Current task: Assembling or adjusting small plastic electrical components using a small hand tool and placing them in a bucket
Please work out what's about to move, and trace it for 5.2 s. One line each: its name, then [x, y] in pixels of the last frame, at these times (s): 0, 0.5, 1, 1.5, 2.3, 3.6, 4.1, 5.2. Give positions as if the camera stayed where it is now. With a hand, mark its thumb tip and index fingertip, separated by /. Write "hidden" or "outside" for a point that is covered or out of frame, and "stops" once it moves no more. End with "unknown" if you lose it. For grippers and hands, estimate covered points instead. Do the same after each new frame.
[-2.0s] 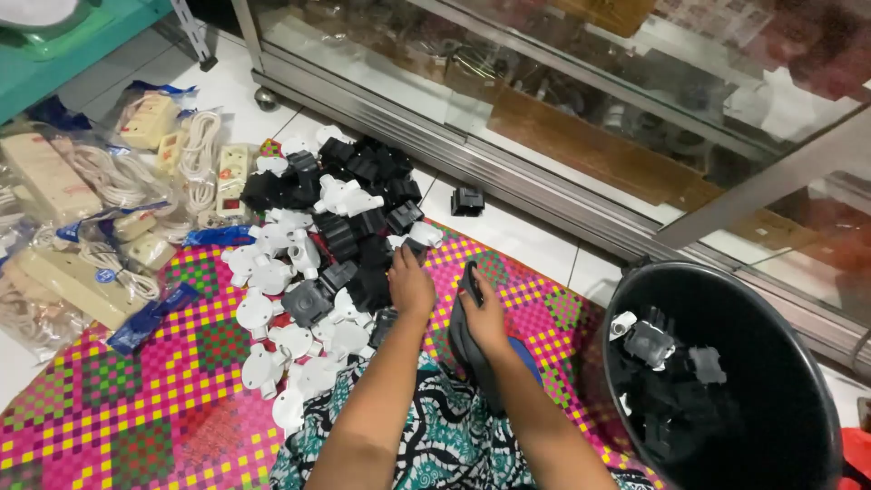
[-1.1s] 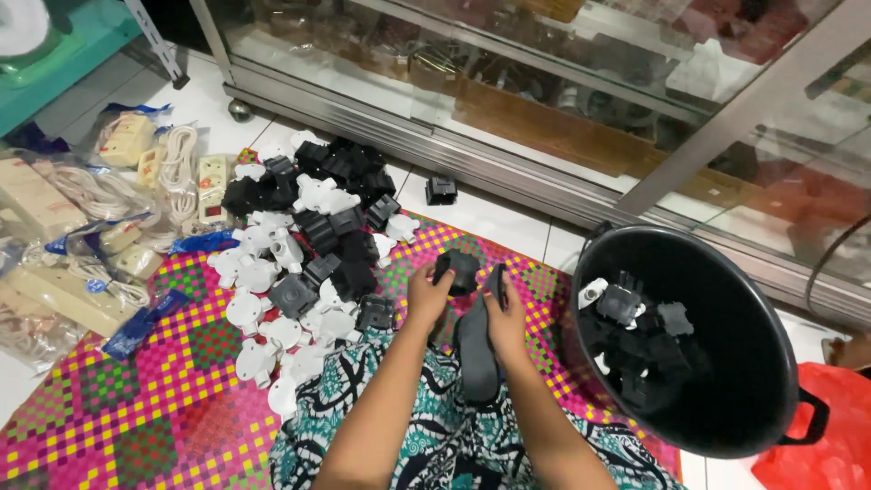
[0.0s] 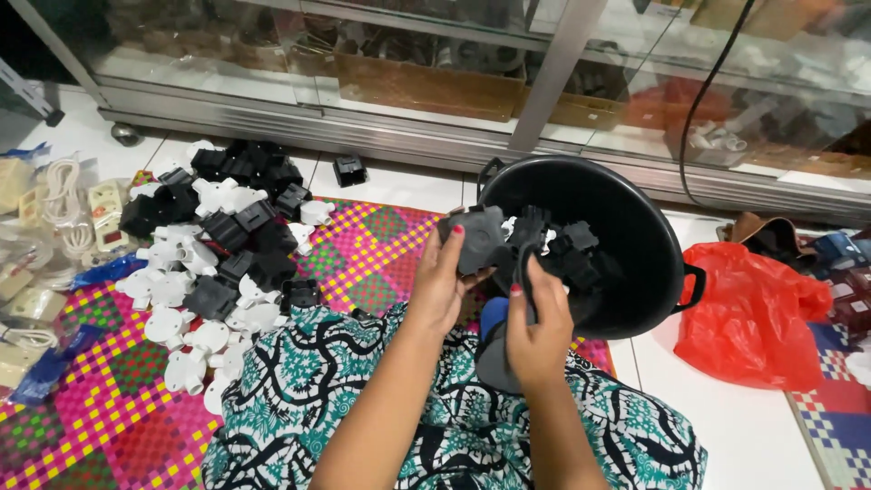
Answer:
black square plastic junction box: [472, 240] [456, 244] [455, 244] [458, 248] [464, 245] [460, 254] [463, 254] [455, 259]
gray and blue cloth: [498, 338] [483, 352] [478, 347] [473, 352] [467, 331] [458, 355] stops
left hand: [459, 226]/[463, 222] [421, 230]/[421, 222] [423, 229]/[418, 225] [427, 234]/[442, 228] [431, 232]/[448, 230] [420, 235]/[438, 230] [434, 238]/[451, 242] [422, 242]/[442, 236]
right hand: [517, 288]/[527, 256] [489, 305]/[482, 265] [491, 299]/[485, 259] [482, 307]/[475, 266] [464, 319]/[453, 275] [463, 303]/[450, 263] [465, 289]/[447, 247] [477, 292]/[462, 249]

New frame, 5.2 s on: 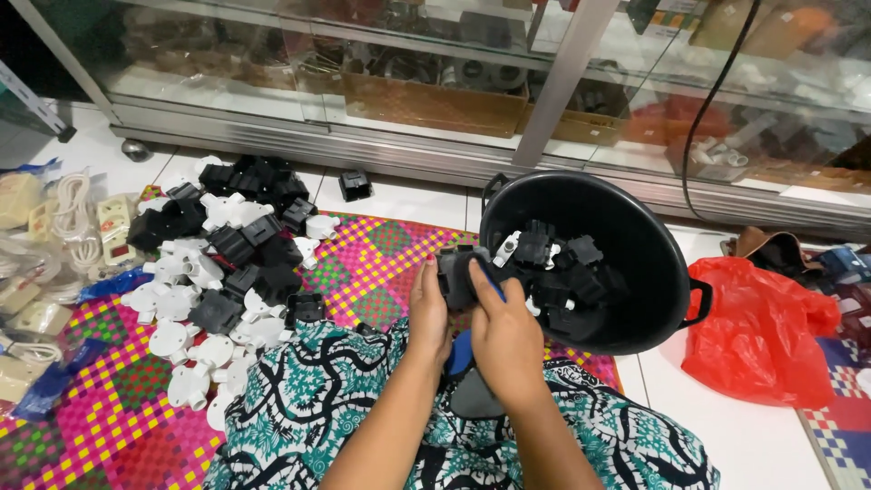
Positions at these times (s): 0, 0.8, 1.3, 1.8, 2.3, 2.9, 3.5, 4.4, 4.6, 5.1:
gray and blue cloth: [470, 367] [473, 364] [477, 363] [473, 362] [467, 364] [461, 372] [459, 371] [471, 385] [473, 384] [480, 382]
left hand: [429, 260]/[449, 253] [426, 262]/[444, 252] [428, 262]/[446, 253] [425, 263]/[444, 261] [421, 262]/[441, 266] [416, 259]/[437, 260] [417, 260]/[437, 262] [456, 270]/[422, 250] [468, 279]/[444, 247] [467, 280]/[450, 246]
right hand: [485, 310]/[470, 266] [496, 302]/[482, 260] [496, 298]/[484, 256] [489, 306]/[480, 262] [483, 311]/[471, 268] [474, 323]/[459, 283] [469, 319]/[453, 279] [506, 312]/[496, 274] [507, 313]/[502, 272] [505, 316]/[490, 290]

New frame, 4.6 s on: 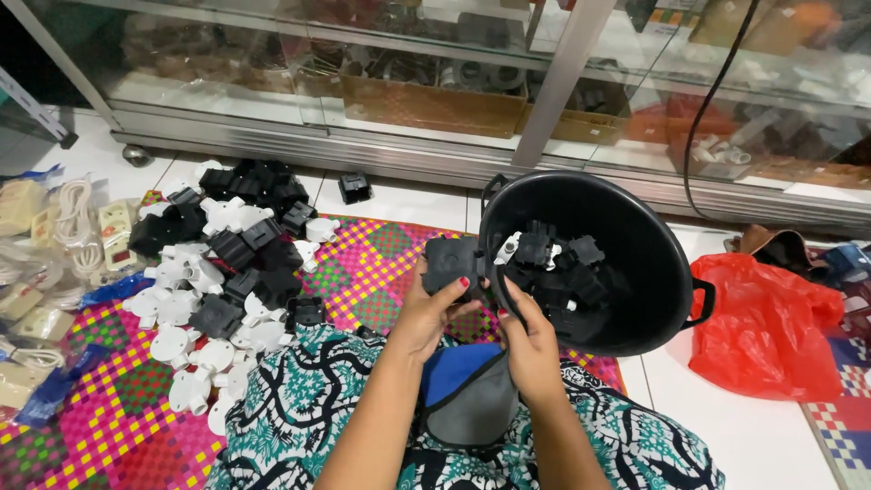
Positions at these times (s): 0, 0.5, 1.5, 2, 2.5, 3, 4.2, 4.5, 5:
gray and blue cloth: [471, 388] [478, 386] [484, 373] [482, 367] [473, 364] [467, 375] [464, 369] [462, 380] [465, 387]
left hand: [466, 281]/[442, 250] [464, 282]/[448, 248] [468, 275]/[454, 258] [462, 271]/[450, 255] [460, 270]/[456, 266] [450, 257]/[459, 266] [446, 261]/[457, 270] [432, 255]/[449, 262] [432, 258]/[453, 261]
right hand: [505, 315]/[500, 274] [503, 318]/[488, 292] [495, 315]/[487, 278] [500, 314]/[485, 280] [498, 310]/[484, 276] [494, 315]/[483, 284] [483, 311]/[470, 275] [482, 326]/[465, 287] [478, 322]/[471, 284]

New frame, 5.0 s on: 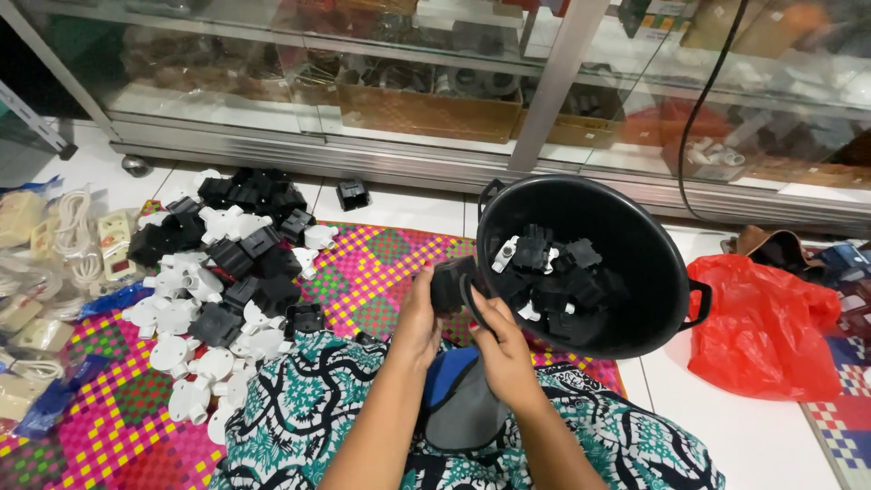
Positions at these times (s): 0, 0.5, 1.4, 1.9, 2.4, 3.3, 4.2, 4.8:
black square plastic junction box: [452, 286] [446, 279] [438, 277] [443, 278] [447, 278] [446, 271] stops
gray and blue cloth: [463, 391] [472, 392] [472, 395] [468, 383] [468, 381] [469, 374] [473, 383] [461, 382]
left hand: [429, 263]/[450, 266] [420, 266]/[436, 271] [410, 260]/[430, 266] [413, 266]/[432, 265] [417, 265]/[434, 259] [445, 261]/[441, 262] [435, 260]/[418, 252] [420, 263]/[434, 265]
right hand: [475, 326]/[467, 289] [474, 324]/[462, 284] [477, 327]/[466, 285] [482, 317]/[473, 275] [484, 317]/[476, 273] [478, 313]/[470, 268] [471, 323]/[464, 281] [467, 317]/[465, 277]

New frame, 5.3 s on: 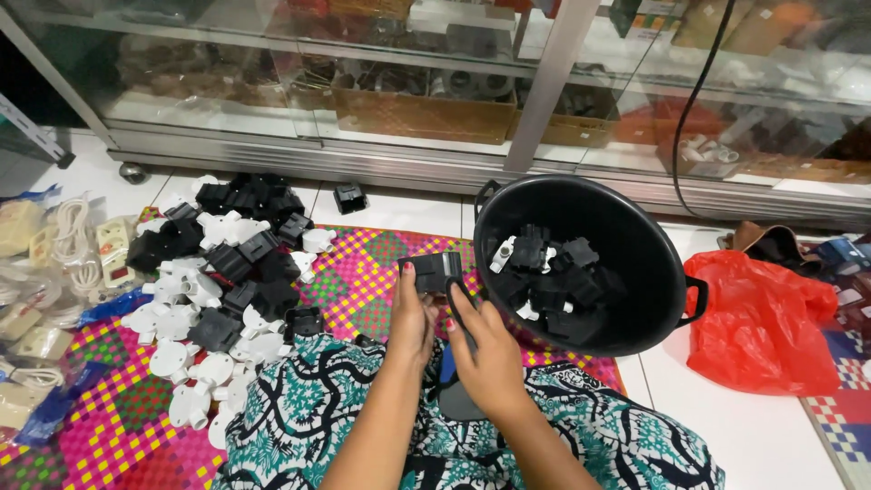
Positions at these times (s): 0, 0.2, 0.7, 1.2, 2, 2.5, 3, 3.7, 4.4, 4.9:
gray and blue cloth: [456, 381] [460, 387] [463, 389] [465, 388] [451, 392] [468, 395] [456, 387] [459, 396] [458, 398] [461, 389]
left hand: [412, 261]/[420, 254] [413, 263]/[434, 265] [413, 271]/[419, 255] [438, 269]/[421, 255] [414, 266]/[410, 258] [423, 268]/[425, 253] [418, 268]/[422, 257] [413, 267]/[399, 257] [414, 268]/[406, 259] [425, 274]/[415, 261]
right hand: [455, 325]/[451, 286] [464, 309]/[461, 273] [473, 294]/[463, 267] [453, 312]/[452, 280] [441, 342]/[436, 308] [460, 327]/[454, 286] [453, 323]/[447, 281] [451, 331]/[445, 288] [448, 333]/[451, 285] [457, 318]/[458, 270]

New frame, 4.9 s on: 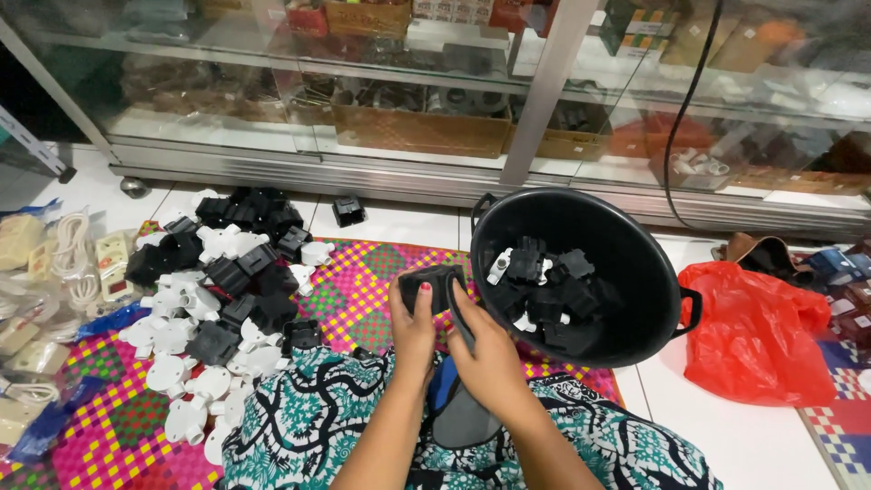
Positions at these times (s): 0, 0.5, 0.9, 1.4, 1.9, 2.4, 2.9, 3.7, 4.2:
gray and blue cloth: [459, 402] [462, 402] [482, 400] [464, 398] [467, 395] [452, 402] [453, 390] [455, 398] [463, 395]
left hand: [423, 287]/[413, 273] [404, 283]/[429, 279] [437, 288]/[434, 274] [411, 278]/[436, 279] [429, 286]/[433, 276] [407, 285]/[443, 281] [411, 287]/[442, 279] [402, 288]/[438, 280] [410, 283]/[439, 278]
right hand: [455, 330]/[455, 283] [468, 342]/[467, 297] [458, 318]/[462, 274] [467, 336]/[466, 298] [448, 317]/[452, 276] [439, 324]/[446, 280] [439, 314]/[443, 271] [440, 324]/[449, 282] [445, 314]/[446, 277]

